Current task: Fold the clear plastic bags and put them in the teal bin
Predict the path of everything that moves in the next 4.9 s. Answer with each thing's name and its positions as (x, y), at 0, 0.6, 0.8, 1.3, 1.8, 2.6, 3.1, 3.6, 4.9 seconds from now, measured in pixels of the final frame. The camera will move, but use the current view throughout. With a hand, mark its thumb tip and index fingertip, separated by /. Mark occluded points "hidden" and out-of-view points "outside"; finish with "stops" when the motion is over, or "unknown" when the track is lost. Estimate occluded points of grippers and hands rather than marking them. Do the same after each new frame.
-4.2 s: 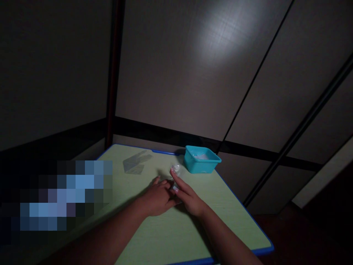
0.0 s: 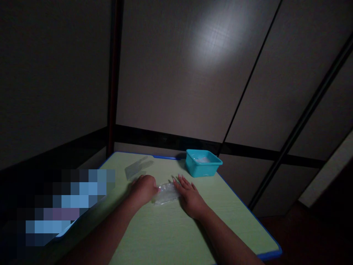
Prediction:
clear plastic bag: (167, 193) (173, 190) (174, 189) (174, 191) (172, 192) (174, 189) (173, 191) stops
left hand: (158, 190)/(155, 191) (171, 190)/(172, 177) (174, 196)/(176, 181) (168, 197)/(178, 187) (158, 197)/(173, 190) (172, 192)/(175, 182) unknown
right hand: (185, 200)/(174, 181) (183, 199)/(174, 180) (182, 198)/(174, 180) (182, 199)/(174, 182) (183, 200)/(174, 181) (181, 199)/(174, 181) (182, 200)/(173, 182) (180, 195)/(174, 184) (174, 205)/(175, 184)

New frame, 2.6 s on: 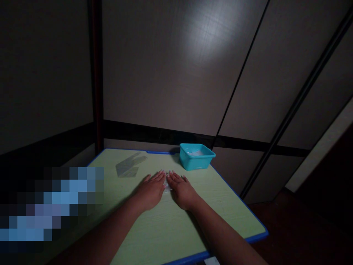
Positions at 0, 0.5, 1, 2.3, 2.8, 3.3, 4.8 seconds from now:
clear plastic bag: (167, 183) (166, 185) (165, 184) (163, 185) (158, 184) stops
right hand: (174, 192)/(167, 175) (175, 193)/(166, 176) (173, 188)/(166, 178) (167, 198)/(168, 178) (168, 195)/(165, 178) (159, 211)/(157, 183) (166, 192)/(162, 182)

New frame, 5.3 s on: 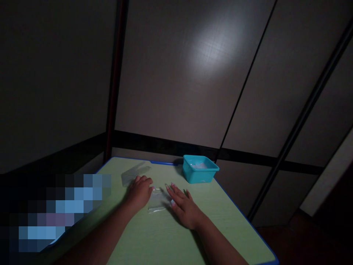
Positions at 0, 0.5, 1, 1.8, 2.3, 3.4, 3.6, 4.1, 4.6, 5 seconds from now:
clear plastic bag: (159, 200) (167, 199) (168, 198) (170, 197) (170, 198) (171, 196) (173, 198) (173, 205) (170, 205) (169, 205)
left hand: (151, 187)/(152, 185) (165, 198)/(167, 187) (166, 212)/(173, 199) (165, 212)/(174, 203) (166, 210)/(175, 191) (167, 187)/(166, 196) (167, 189)/(166, 191) (162, 191)/(164, 187) (166, 206)/(172, 195) (165, 218)/(172, 199)
right hand: (172, 204)/(168, 188) (182, 191)/(179, 190) (185, 187)/(183, 186) (186, 188)/(184, 190) (180, 191)/(177, 196) (186, 185)/(187, 190) (185, 185)/(187, 191) (185, 189)/(186, 184) (173, 216)/(174, 204) (175, 209)/(175, 205)

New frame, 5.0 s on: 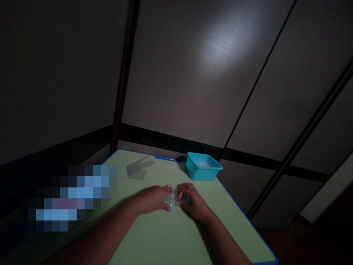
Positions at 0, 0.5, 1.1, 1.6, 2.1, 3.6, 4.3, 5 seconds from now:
left hand: (168, 211)/(175, 193) (169, 207)/(176, 190) (172, 194)/(173, 194) (171, 188)/(171, 189) (171, 193)/(172, 194) (171, 201)/(175, 192) (170, 191)/(175, 179) (178, 220)/(178, 192)
right hand: (178, 203)/(179, 199) (180, 196)/(180, 196) (179, 196)/(180, 196) (182, 194)/(182, 196) (181, 195)/(182, 195) (179, 198)/(179, 183) (190, 182)/(189, 176) (197, 182)/(194, 186)

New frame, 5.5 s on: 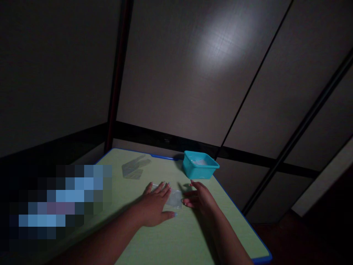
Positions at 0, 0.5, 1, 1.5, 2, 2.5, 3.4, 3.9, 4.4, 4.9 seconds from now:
clear plastic bag: (173, 199) (173, 197) (172, 197) (169, 192) (172, 194) (172, 196) (169, 193) stops
right hand: (192, 181)/(190, 185) (181, 186)/(178, 190) (181, 187)/(176, 197) (178, 192)/(174, 186) (176, 196)/(179, 191) (177, 195)/(182, 194) (175, 193)/(178, 187) (173, 194)/(175, 187) (176, 191)/(175, 186) (176, 192)/(174, 188)

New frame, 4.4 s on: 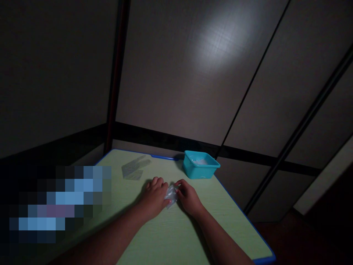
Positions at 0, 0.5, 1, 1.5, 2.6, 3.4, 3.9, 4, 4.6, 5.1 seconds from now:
left hand: (170, 200)/(167, 193) (172, 204)/(165, 191) (172, 204)/(165, 190) (168, 202)/(165, 190) (167, 180)/(168, 178) (165, 180)/(166, 178) (167, 202)/(173, 192) (167, 204)/(171, 190) (164, 195)/(171, 186) (163, 194)/(167, 185)
right hand: (177, 191)/(176, 186) (177, 192)/(175, 188) (175, 190)/(173, 184) (168, 204)/(165, 187) (171, 199)/(169, 179) (160, 217)/(157, 192) (186, 231)/(180, 214) (180, 223)/(177, 208) (186, 193)/(184, 193) (173, 186)/(169, 192)

